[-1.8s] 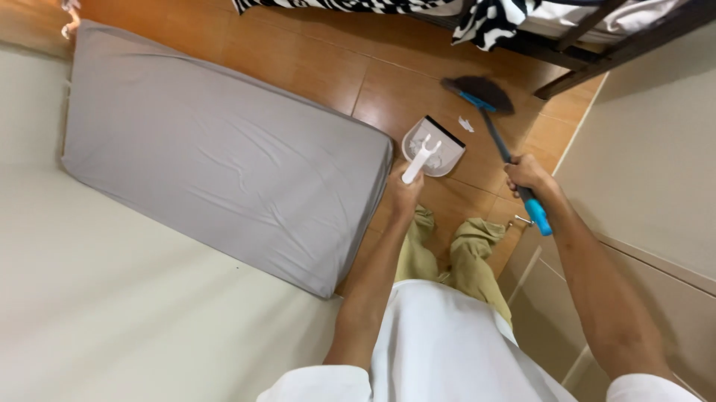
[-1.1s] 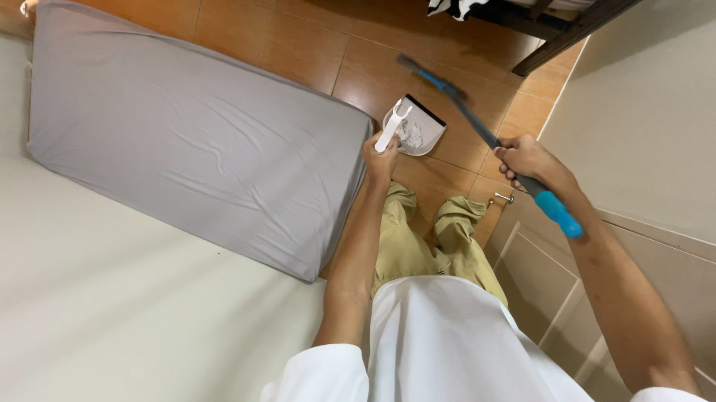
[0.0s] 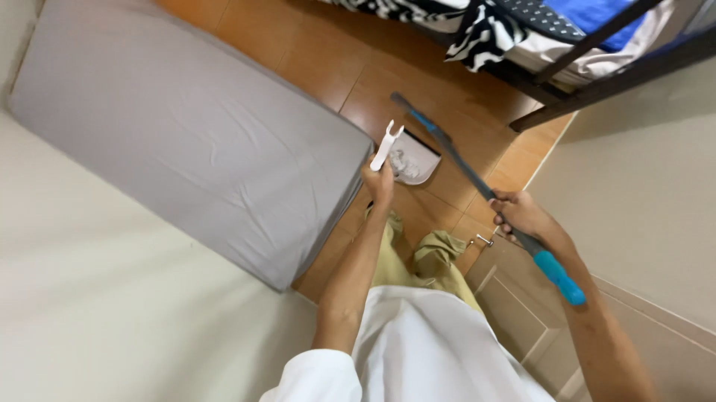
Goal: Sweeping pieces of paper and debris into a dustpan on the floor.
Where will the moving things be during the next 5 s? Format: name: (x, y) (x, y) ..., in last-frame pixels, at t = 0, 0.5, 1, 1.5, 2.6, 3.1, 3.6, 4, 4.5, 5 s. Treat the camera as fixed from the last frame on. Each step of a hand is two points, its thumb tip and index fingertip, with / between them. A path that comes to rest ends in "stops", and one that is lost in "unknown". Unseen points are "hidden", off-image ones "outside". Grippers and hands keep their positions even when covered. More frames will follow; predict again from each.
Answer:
broom with blue grip: (470, 175) (396, 81) (302, 10) outside outside outside outside outside outside outside
white long-handled dustpan: (408, 159) (365, 102) (296, 51) (247, 3) outside outside outside outside outside outside
left hand: (387, 153)/(389, 159) (332, 104)/(338, 109) (275, 63)/(284, 68) (222, 15)/(234, 18) outside outside outside outside outside outside
right hand: (495, 201)/(489, 195) (416, 98)/(415, 102) (326, 16)/(331, 24) outside outside outside outside outside outside outside

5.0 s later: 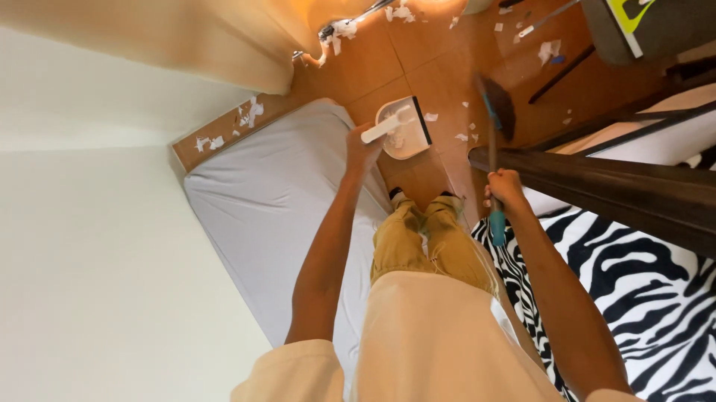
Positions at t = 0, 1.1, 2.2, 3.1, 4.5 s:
broom with blue grip: (492, 151) (489, 119) (432, 114) (436, 128) (402, 111)
white long-handled dustpan: (401, 128) (399, 131) (381, 140) (383, 144) (365, 160)
left hand: (386, 131)/(382, 136) (385, 132)/(382, 140) (370, 149)/(370, 152) (381, 161)/(380, 170) (374, 180)/(376, 182)
right hand: (491, 173)/(490, 177) (491, 148)/(489, 150) (436, 143)/(439, 148) (445, 155)/(447, 157) (422, 126)/(425, 127)

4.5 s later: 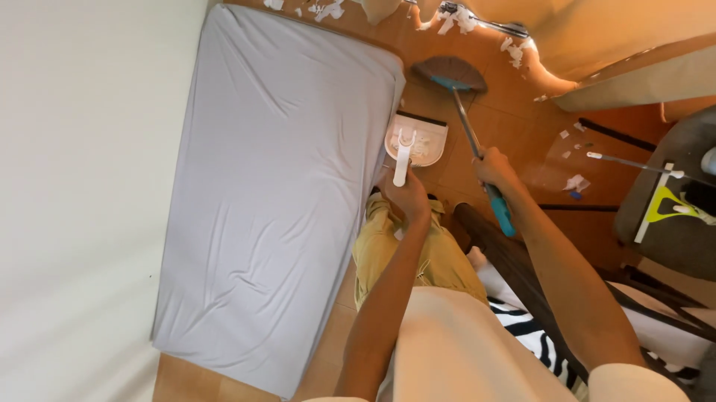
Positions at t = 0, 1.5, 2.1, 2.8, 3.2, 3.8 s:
broom with blue grip: (470, 132) (490, 70) (466, 149) (501, 117) (549, 76) (573, 115)
white long-handled dustpan: (414, 142) (424, 150) (424, 148) (439, 144) (465, 96) (490, 70)
left hand: (406, 165)/(405, 167) (412, 174)/(412, 181) (413, 171)/(412, 181) (427, 157)/(428, 159) (444, 111)/(444, 114) (456, 74)/(447, 79)
right hand: (474, 157)/(474, 160) (507, 87)/(507, 92) (484, 145)/(482, 153) (510, 117)/(526, 127) (573, 71)/(571, 80) (564, 132)/(563, 145)

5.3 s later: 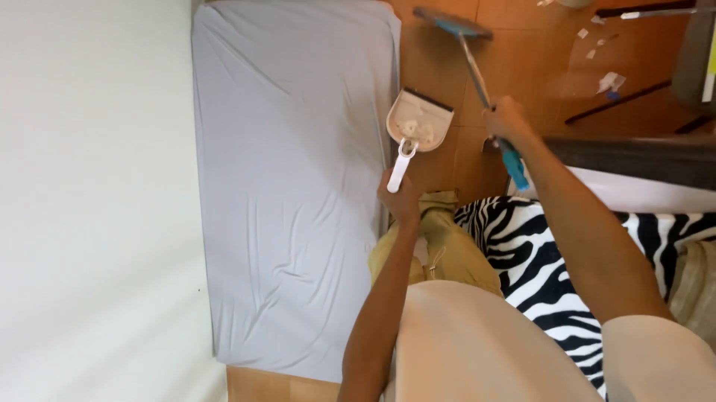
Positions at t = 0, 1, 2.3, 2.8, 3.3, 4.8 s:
broom with blue grip: (479, 84) (465, 144) (489, 186) (473, 141) (475, 185) (584, 39)
white long-handled dustpan: (418, 123) (410, 172) (418, 179) (409, 174) (411, 174) (499, 9)
left hand: (400, 171)/(403, 171) (428, 203)/(426, 202) (424, 202)/(422, 208) (414, 194)/(413, 195) (424, 195)/(424, 199) (491, 42)/(483, 49)
right hand: (487, 105)/(489, 111) (471, 168)/(471, 170) (508, 196)/(510, 207) (481, 163)/(481, 171) (491, 191)/(487, 196) (566, 71)/(562, 76)

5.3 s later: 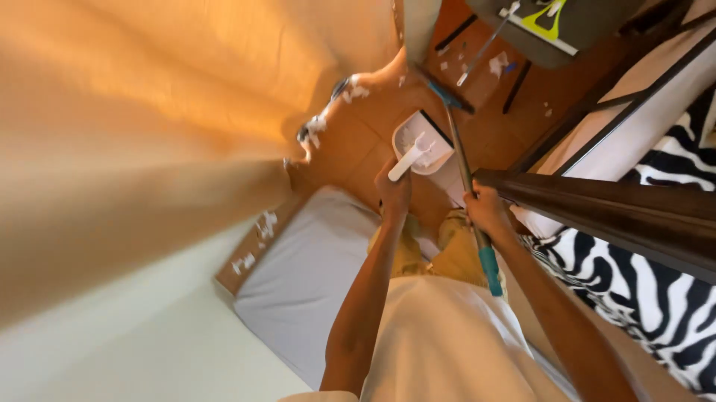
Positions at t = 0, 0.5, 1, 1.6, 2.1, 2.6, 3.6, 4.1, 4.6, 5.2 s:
broom with blue grip: (461, 162) (475, 162) (476, 155) (483, 133) (479, 135) (482, 130) (465, 145) (455, 120) stops
white long-handled dustpan: (421, 145) (419, 142) (415, 139) (410, 125) (413, 132) (411, 127) (339, 140) (340, 134) (359, 122) (394, 125)
large white paper scrap: (498, 65) (498, 65) (498, 65) hidden hidden (492, 65) (461, 85) (461, 85) (461, 85) hidden
left hand: (406, 162)/(404, 169) (403, 154)/(402, 156) (396, 150)/(394, 153) (393, 129)/(391, 133) (384, 136)/(384, 147) (386, 142)/(382, 152) (338, 147)/(332, 154) (318, 142)/(316, 149) (326, 146)/(328, 144) (364, 143)/(366, 153)
right hand: (463, 193)/(465, 193) (465, 201)/(476, 189) (464, 191)/(465, 192) (474, 166)/(484, 154) (462, 174)/(477, 162) (467, 153)/(473, 148) (469, 165)/(472, 160) (449, 143)/(448, 146) (452, 145)/(454, 146) (445, 142)/(450, 144)

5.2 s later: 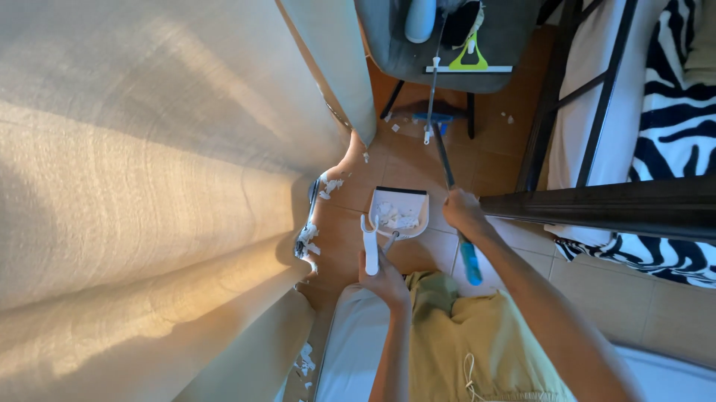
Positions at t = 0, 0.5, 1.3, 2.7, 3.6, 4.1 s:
broom with blue grip: (445, 168) (439, 176) (440, 182) (433, 222) (434, 240) (436, 220)
white long-handled dustpan: (396, 214) (401, 223) (400, 226) stops
small blue scrap: hidden hidden hidden (435, 194) (417, 225) (410, 224)
left hand: (376, 247)/(382, 255) (378, 246)/(384, 257) (383, 241)/(388, 245) (389, 245)/(392, 252) (390, 245)/(393, 245) (389, 249)/(391, 245)
right hand: (447, 197)/(453, 195) (441, 208)/(445, 201) (439, 212)/(444, 210) (437, 255)/(441, 247) (441, 273)/(444, 268) (446, 246)/(451, 251)

